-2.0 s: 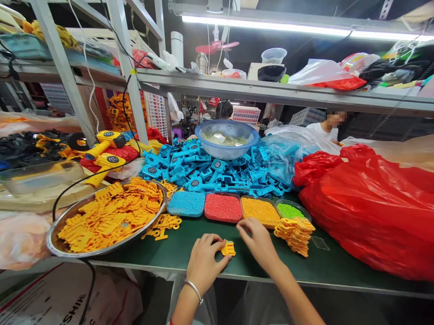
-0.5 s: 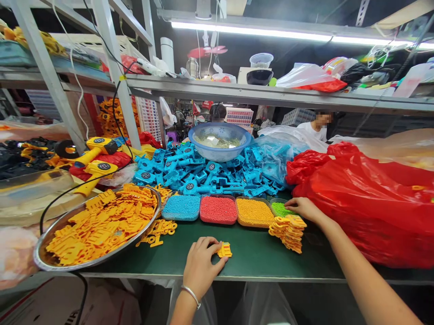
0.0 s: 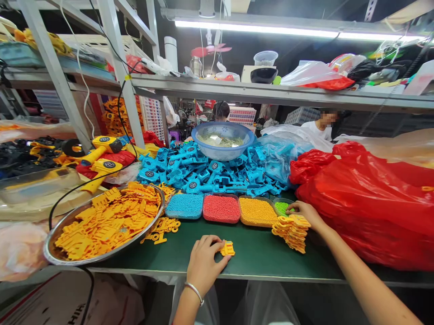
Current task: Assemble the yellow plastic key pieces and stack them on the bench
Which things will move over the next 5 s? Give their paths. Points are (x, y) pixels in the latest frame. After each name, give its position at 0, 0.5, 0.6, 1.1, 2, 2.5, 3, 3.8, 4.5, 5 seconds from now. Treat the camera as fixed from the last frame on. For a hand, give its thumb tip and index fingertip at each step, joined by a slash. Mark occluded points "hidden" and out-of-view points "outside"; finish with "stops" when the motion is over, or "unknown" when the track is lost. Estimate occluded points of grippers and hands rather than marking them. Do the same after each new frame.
left hand: (228, 255)/(228, 246) (229, 255)/(228, 246) (229, 255)/(228, 247) (226, 253)/(229, 246) (219, 249)/(229, 246) (223, 248)/(228, 246) (223, 248)/(228, 247) (228, 256)/(228, 243) stops
right hand: (286, 211)/(287, 212) (294, 198)/(293, 199) (294, 198)/(292, 198) (231, 249)/(227, 255) (239, 255)/(231, 247) (311, 199)/(305, 194) (293, 217)/(289, 216) (275, 237)/(272, 237) (239, 257)/(230, 250) (322, 252)/(327, 234)

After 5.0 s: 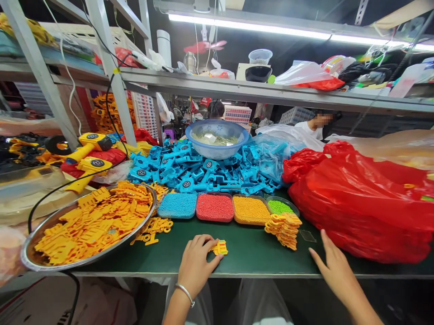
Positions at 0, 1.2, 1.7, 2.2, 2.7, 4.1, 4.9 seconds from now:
yellow plastic key piece: (220, 247) (218, 249) (217, 249) (217, 249) (219, 249) (232, 282) (284, 255)
clear plastic cover: (308, 236) (238, 257) (223, 246) (219, 248) (219, 250) hidden hidden
left hand: (220, 253)/(220, 243) (206, 241)/(212, 233) (204, 240)/(210, 237) (207, 242)/(213, 240) (211, 252)/(220, 246) (226, 281)/(234, 281) (223, 261)/(223, 243)
right hand: (312, 249)/(317, 232) (240, 254)/(235, 240) (227, 251)/(220, 239) (219, 254)/(213, 241) (221, 259)/(217, 239) (239, 283)/(225, 279) (288, 271)/(285, 254)

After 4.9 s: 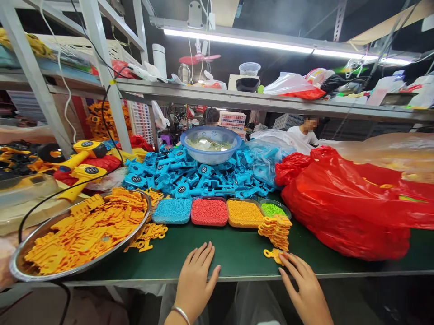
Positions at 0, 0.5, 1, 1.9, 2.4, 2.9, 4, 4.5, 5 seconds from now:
yellow slotted key piece: hidden hidden hidden (149, 228) (220, 251) stops
yellow key handle with ring: hidden hidden hidden hidden hidden (168, 250) (217, 284) hidden hidden
left hand: (217, 266)/(218, 247) (148, 228)/(148, 219) (125, 236)/(122, 228) (152, 231)/(160, 217) (200, 246)/(201, 232) (175, 262)/(178, 250) (210, 258)/(212, 261) (209, 257)/(212, 259) (211, 261)/(215, 266)
right hand: (280, 273)/(277, 255) (216, 249)/(214, 234) (216, 251)/(214, 237) (216, 250)/(214, 237) (223, 248)/(220, 244) (225, 249)/(220, 237) (225, 255)/(223, 252) stops

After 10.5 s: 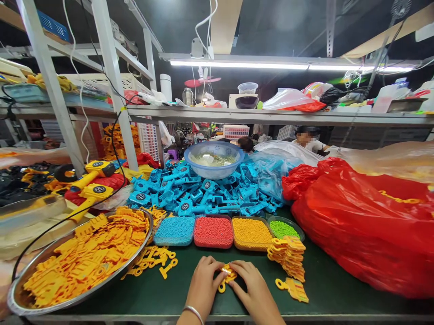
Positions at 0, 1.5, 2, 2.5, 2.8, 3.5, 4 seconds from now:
yellow slotted key piece: (229, 274) (223, 279) (222, 279) (221, 279) (223, 278) stops
left hand: (225, 270)/(228, 271) (219, 287)/(220, 280) (215, 287)/(218, 282) (218, 287)/(221, 280) stops
right hand: (231, 280)/(226, 267) (205, 244)/(204, 248) (178, 234)/(181, 232) (208, 247)/(209, 253) (225, 265)/(225, 271) (223, 269)/(217, 270) (237, 257)/(229, 251)

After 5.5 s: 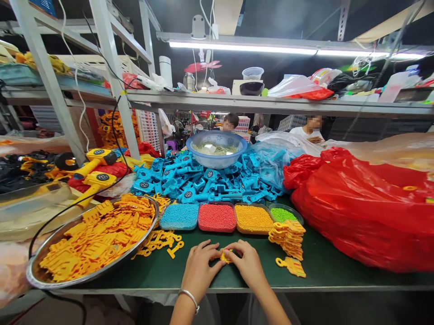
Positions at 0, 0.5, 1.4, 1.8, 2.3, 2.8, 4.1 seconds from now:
right hand: (227, 249)/(225, 252) (232, 244)/(229, 245) (247, 213)/(247, 211) (245, 216)/(248, 216) (248, 218)/(250, 219) (230, 238)/(228, 243) (260, 241)/(253, 231)

